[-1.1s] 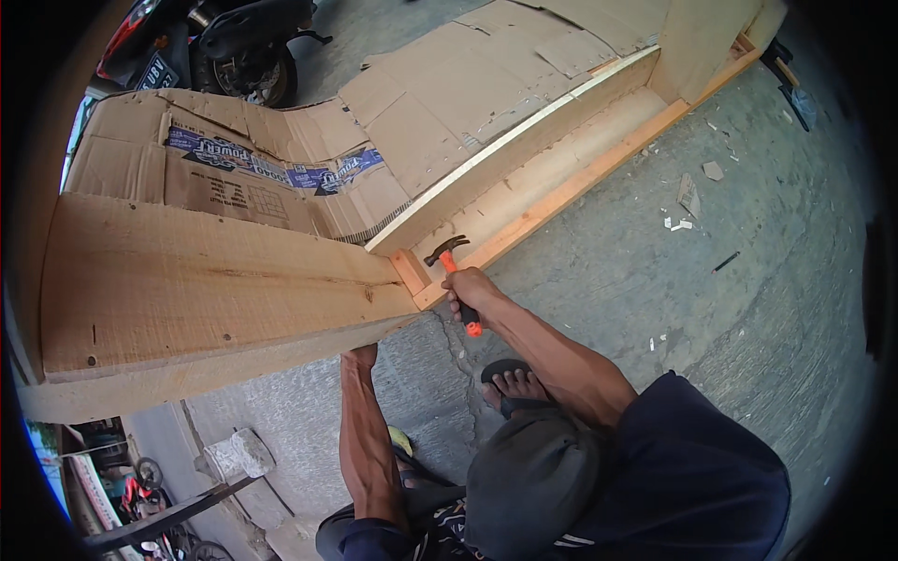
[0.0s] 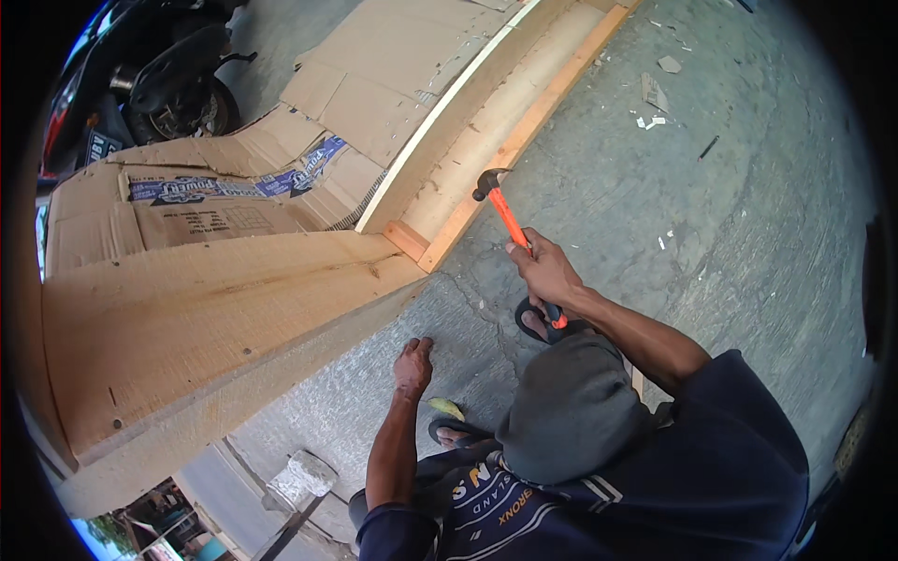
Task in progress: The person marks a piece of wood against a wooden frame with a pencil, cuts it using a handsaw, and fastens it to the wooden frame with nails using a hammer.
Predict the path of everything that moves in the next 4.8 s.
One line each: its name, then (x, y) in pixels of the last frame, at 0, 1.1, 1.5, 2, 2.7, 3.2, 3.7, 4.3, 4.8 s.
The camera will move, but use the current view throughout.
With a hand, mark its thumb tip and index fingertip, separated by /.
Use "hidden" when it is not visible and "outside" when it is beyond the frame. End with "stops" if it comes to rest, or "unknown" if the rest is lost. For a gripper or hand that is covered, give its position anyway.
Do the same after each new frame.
claw hammer with orange handle: (516, 236) (366, 383) (367, 363) (422, 344) (454, 309) (493, 326) (445, 321) (429, 313) (419, 319)
left hand: (426, 348)/(430, 342) (433, 233)/(430, 228) (445, 250)/(443, 246) (429, 256)/(432, 258) (425, 247)/(421, 247) (462, 202)/(441, 179) (464, 210)/(450, 196) (457, 206)/(449, 188) (461, 214)/(453, 194)
right hand: (510, 245)/(512, 247) (524, 368)/(524, 366) (566, 373)/(575, 370) (423, 345)/(407, 343) (441, 314)/(434, 317) (492, 334)/(474, 335) (443, 322)/(429, 325) (435, 326)/(421, 326) (429, 330)/(411, 331)

